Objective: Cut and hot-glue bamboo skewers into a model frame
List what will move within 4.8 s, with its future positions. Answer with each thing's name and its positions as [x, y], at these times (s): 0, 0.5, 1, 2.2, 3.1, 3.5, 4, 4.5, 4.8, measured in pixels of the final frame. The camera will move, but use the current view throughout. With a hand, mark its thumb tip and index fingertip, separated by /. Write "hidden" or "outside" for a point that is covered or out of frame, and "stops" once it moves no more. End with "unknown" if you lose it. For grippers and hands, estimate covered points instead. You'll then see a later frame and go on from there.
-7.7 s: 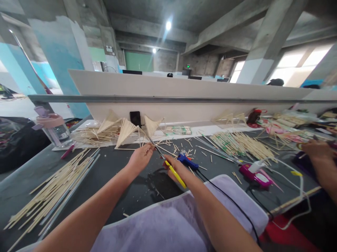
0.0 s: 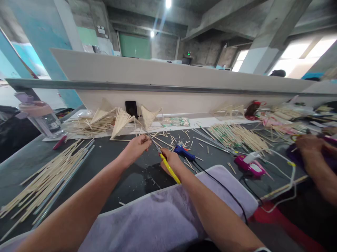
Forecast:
small bunch of bamboo skewers: [142, 143] [143, 142] [143, 143] [140, 144] [135, 153] [133, 155] [142, 141] stops

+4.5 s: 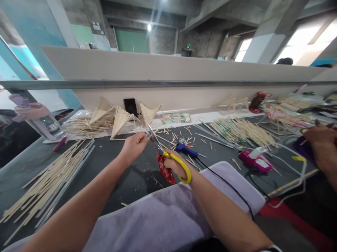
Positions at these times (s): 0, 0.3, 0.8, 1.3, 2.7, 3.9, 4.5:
scissors with red and yellow handles: [163, 153] [162, 153] [163, 153] [167, 155] [167, 160] stops
small bunch of bamboo skewers: [141, 139] [141, 141] [143, 138] [122, 126] [133, 159] [136, 148] [142, 152]
single bamboo skewer: hidden hidden hidden hidden hidden [155, 140] [147, 150]
left hand: [149, 138]/[144, 145] [149, 138]/[144, 145] [151, 139]/[146, 145] [130, 129]/[126, 135] [153, 157]/[152, 161] [140, 137]/[142, 138] [147, 140]/[150, 141]
right hand: [166, 166]/[158, 158] [165, 166]/[157, 158] [167, 163]/[159, 157] [169, 161]/[167, 151] [161, 162]/[159, 161] [159, 148]/[160, 149] [149, 160]/[151, 163]

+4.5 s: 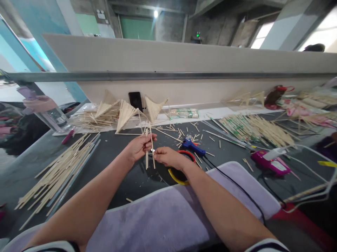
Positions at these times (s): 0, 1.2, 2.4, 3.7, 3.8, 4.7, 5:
small bunch of bamboo skewers: [147, 148] [127, 129] [127, 139] [141, 139] [141, 139] [149, 132] [148, 132]
single bamboo skewer: [152, 147] [136, 162] [133, 164] [143, 139] [144, 139] hidden hidden
left hand: [153, 137]/[155, 137] [135, 132]/[132, 136] [134, 141]/[131, 145] [144, 124]/[145, 127] [144, 124]/[145, 126] [156, 133]/[157, 135] [155, 132]/[155, 134]
right hand: [154, 157]/[156, 160] [151, 160]/[147, 160] [147, 174]/[148, 173] [152, 153]/[146, 157] [149, 154]/[143, 158] [152, 152]/[148, 145] [151, 153]/[147, 154]

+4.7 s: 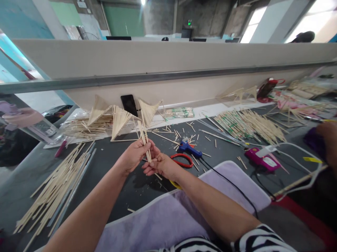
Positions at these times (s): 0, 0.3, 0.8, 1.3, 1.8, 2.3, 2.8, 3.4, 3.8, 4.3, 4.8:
small bunch of bamboo skewers: [145, 143] [143, 142] [144, 142] [147, 144] [148, 144] [147, 145] [147, 145] [136, 150] stops
left hand: [152, 144]/[153, 145] [150, 143]/[151, 144] [151, 142]/[150, 144] [154, 146]/[154, 147] [154, 146]/[154, 147] [152, 144]/[152, 146] [152, 145]/[152, 146] [134, 138]/[140, 134] [134, 136]/[137, 139] stops
right hand: [149, 164]/[144, 155] [148, 165]/[144, 165] [151, 160]/[146, 159] [152, 162]/[148, 162] [153, 163]/[150, 163] [154, 167]/[147, 161] [150, 162]/[149, 163] [141, 170]/[143, 174] [143, 171]/[142, 174] [145, 173]/[143, 175] [146, 171]/[145, 174]

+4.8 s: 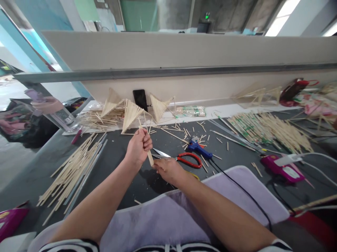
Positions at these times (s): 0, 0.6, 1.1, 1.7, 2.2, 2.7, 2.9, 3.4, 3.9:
scissors with red and yellow handles: [175, 159] [173, 162] [171, 162] [166, 163] [169, 147] [168, 149] [169, 152] stops
small bunch of bamboo skewers: [146, 146] [145, 143] [136, 138] [134, 140] [140, 134] [139, 135] [143, 139] [144, 142] [145, 142]
left hand: [146, 129]/[147, 132] [153, 131]/[154, 136] [145, 127]/[148, 134] [143, 127]/[147, 135] [146, 130]/[149, 137] [148, 132]/[149, 138] [153, 137]/[155, 143] [156, 142]/[158, 146] [157, 142]/[158, 146]
right hand: [154, 166]/[153, 169] [174, 157]/[177, 155] [180, 170]/[172, 158] [175, 175]/[167, 160] [169, 162]/[165, 150] [172, 161]/[163, 146] [173, 161]/[163, 148] stops

